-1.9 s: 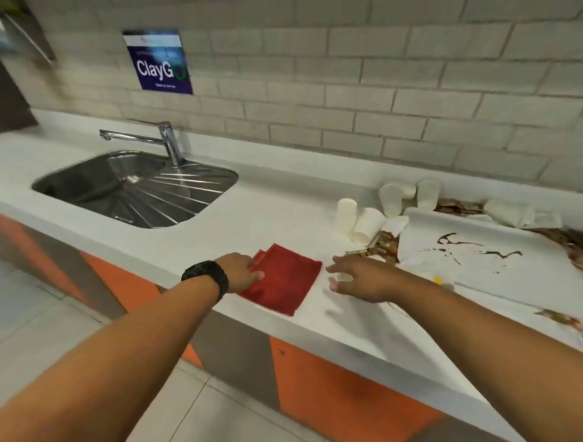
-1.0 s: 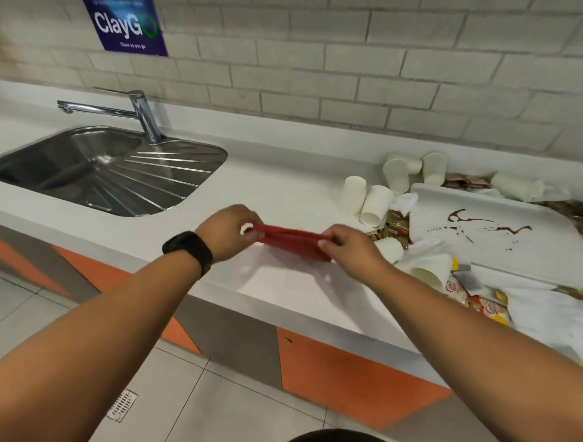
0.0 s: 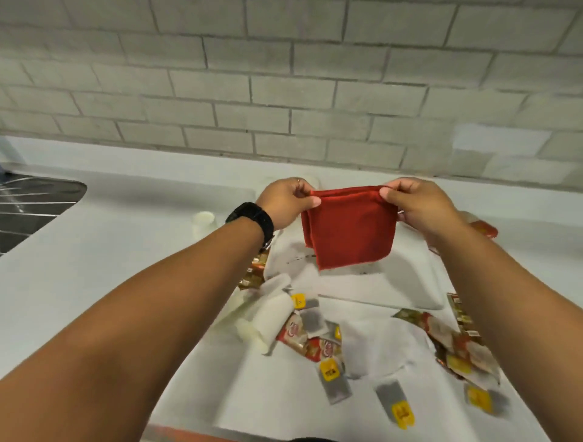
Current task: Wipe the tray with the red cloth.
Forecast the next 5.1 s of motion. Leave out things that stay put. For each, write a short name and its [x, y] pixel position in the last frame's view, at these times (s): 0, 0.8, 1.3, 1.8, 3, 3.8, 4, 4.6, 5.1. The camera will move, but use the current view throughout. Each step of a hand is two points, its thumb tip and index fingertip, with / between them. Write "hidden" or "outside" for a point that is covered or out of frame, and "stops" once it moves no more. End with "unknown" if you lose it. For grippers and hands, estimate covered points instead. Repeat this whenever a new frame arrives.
red cloth: [351, 226] [354, 259] [346, 256] [380, 251] [316, 242] [337, 246] [322, 259] [337, 257] [364, 247]
left hand: [318, 201]/[315, 200] [296, 273]/[279, 237] [298, 283]/[278, 237] [299, 283]/[280, 238] [298, 285]/[281, 238] [298, 284]/[280, 240] [299, 283]/[281, 240] [298, 284]/[281, 240] [291, 257]/[289, 234]
right hand: [382, 192]/[377, 195] [338, 252]/[349, 235] [311, 247]/[317, 230] [357, 243]/[361, 229] [296, 243]/[287, 230] [313, 246]/[306, 233] [301, 270]/[287, 258] [323, 271]/[308, 260] [344, 244]/[340, 230]

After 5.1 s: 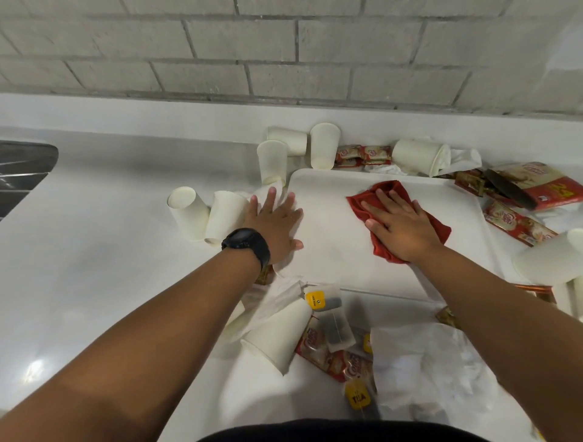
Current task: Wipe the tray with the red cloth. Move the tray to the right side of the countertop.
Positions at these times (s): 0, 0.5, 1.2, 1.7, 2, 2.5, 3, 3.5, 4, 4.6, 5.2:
red cloth: [396, 221] [360, 251] [354, 242] [422, 216] [345, 230] [423, 255] [432, 221] [341, 232] [174, 256] [128, 315] [98, 303]
left hand: [303, 240]/[299, 208] [303, 241]/[303, 209] [317, 255]/[301, 209] [315, 256]/[302, 210] [315, 255]/[301, 209] [315, 256]/[302, 210] [356, 233]/[337, 187] [332, 254]/[335, 240] [24, 293]/[24, 279] [3, 351]/[27, 336] [192, 289]/[204, 281]
right hand: [370, 219]/[365, 199] [343, 258]/[328, 238] [342, 246]/[333, 225] [404, 204]/[404, 189] [333, 230]/[325, 210] [423, 262]/[403, 249] [487, 205]/[470, 192] [370, 242]/[347, 210] [125, 286]/[116, 275] [65, 377]/[62, 364] [239, 278]/[234, 268]

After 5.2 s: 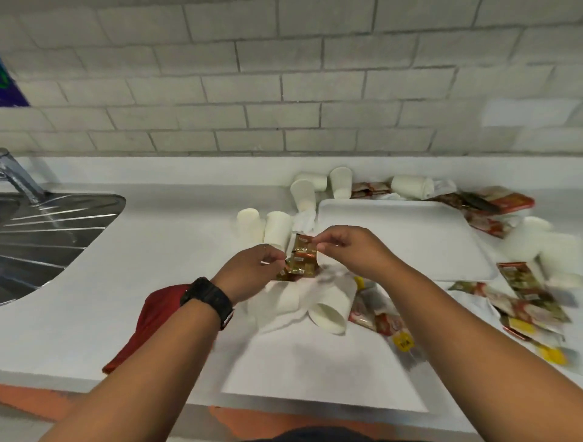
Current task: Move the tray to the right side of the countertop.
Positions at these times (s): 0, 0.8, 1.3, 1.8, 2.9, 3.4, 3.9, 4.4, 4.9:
white tray: [405, 239] [366, 245] [364, 240] [381, 225] outside outside outside [577, 230] outside
left hand: [282, 259]/[287, 256] [340, 246]/[320, 250] [328, 230]/[321, 237] [339, 212]/[341, 214] outside outside outside outside outside
right hand: [316, 246]/[311, 242] [463, 255]/[473, 241] [477, 229]/[482, 220] [523, 212]/[533, 197] outside outside outside outside outside

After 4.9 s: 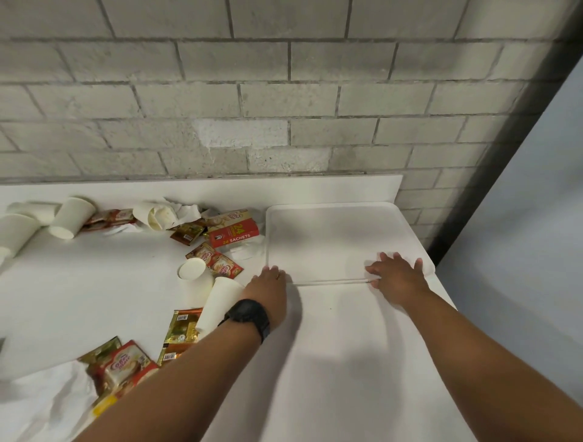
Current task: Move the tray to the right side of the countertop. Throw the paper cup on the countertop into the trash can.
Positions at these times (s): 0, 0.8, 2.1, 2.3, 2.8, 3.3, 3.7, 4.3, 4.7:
white paper cup: [195, 280] [195, 280] [206, 284] [224, 305] outside outside outside stops
white paper cup: [219, 305] [219, 305] [261, 325] [289, 344] outside outside stops
left hand: [279, 291]/[283, 273] [217, 379]/[223, 351] [189, 297]/[182, 258] [201, 327]/[193, 286] outside outside outside outside outside
right hand: [375, 278]/[367, 264] [272, 325]/[268, 312] [211, 357]/[254, 329] [239, 386]/[284, 361] outside outside outside outside outside

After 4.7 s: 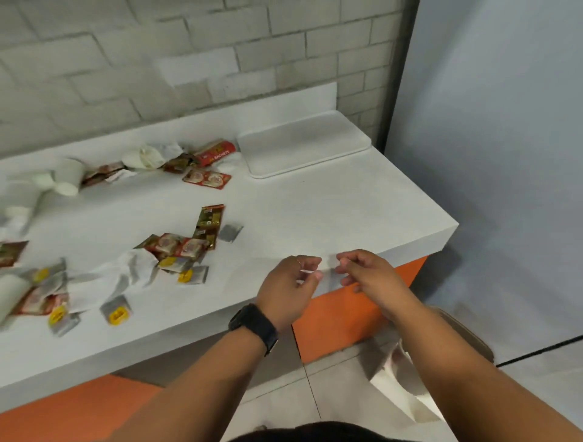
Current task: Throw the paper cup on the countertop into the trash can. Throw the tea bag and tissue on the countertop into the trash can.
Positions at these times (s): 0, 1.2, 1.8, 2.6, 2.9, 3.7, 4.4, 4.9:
white tissue: [111, 278] [129, 265] [143, 235] [395, 298] [398, 318] [465, 340] hidden hidden
bunch of red and gold sachets: [175, 246] [156, 245] [188, 217] [440, 307] [461, 355] hidden hidden hidden
left hand: [319, 270]/[320, 260] [124, 275]/[133, 265] [144, 236]/[150, 227] [397, 299]/[389, 310] [399, 321]/[393, 326] [458, 338]/[451, 332] [399, 325]/[395, 318] [273, 298]/[276, 288]
right hand: [342, 259]/[336, 258] [171, 256]/[172, 244] [202, 230]/[195, 227] [453, 323]/[449, 321] [468, 357]/[469, 354] [484, 384]/[480, 384] [419, 330]/[415, 327] [292, 274]/[287, 276]

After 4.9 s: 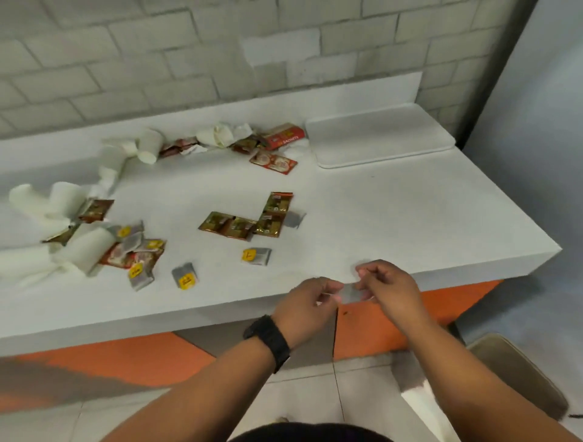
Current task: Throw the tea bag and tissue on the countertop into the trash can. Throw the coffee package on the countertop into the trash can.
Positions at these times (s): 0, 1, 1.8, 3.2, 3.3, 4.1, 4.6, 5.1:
tea bag with yellow tag: [139, 275] [144, 274] [152, 263] hidden hidden hidden hidden hidden
tea bag with yellow tag: [185, 276] [182, 277] [212, 270] hidden hidden hidden hidden hidden
tea bag with yellow tag: [256, 256] [188, 271] [214, 264] hidden hidden hidden hidden hidden
left hand: [340, 294]/[343, 285] [144, 285]/[135, 272] [144, 261]/[150, 268] [514, 364]/[500, 356] [499, 360]/[487, 353] [424, 280]/[420, 272] [274, 224]/[276, 219] [245, 238]/[235, 219]
right hand: [361, 273]/[356, 275] [175, 264]/[173, 269] [203, 255]/[200, 253] [577, 396]/[578, 395] [580, 398]/[578, 398] [455, 271]/[447, 269] [342, 229]/[337, 226] [257, 231]/[268, 206]

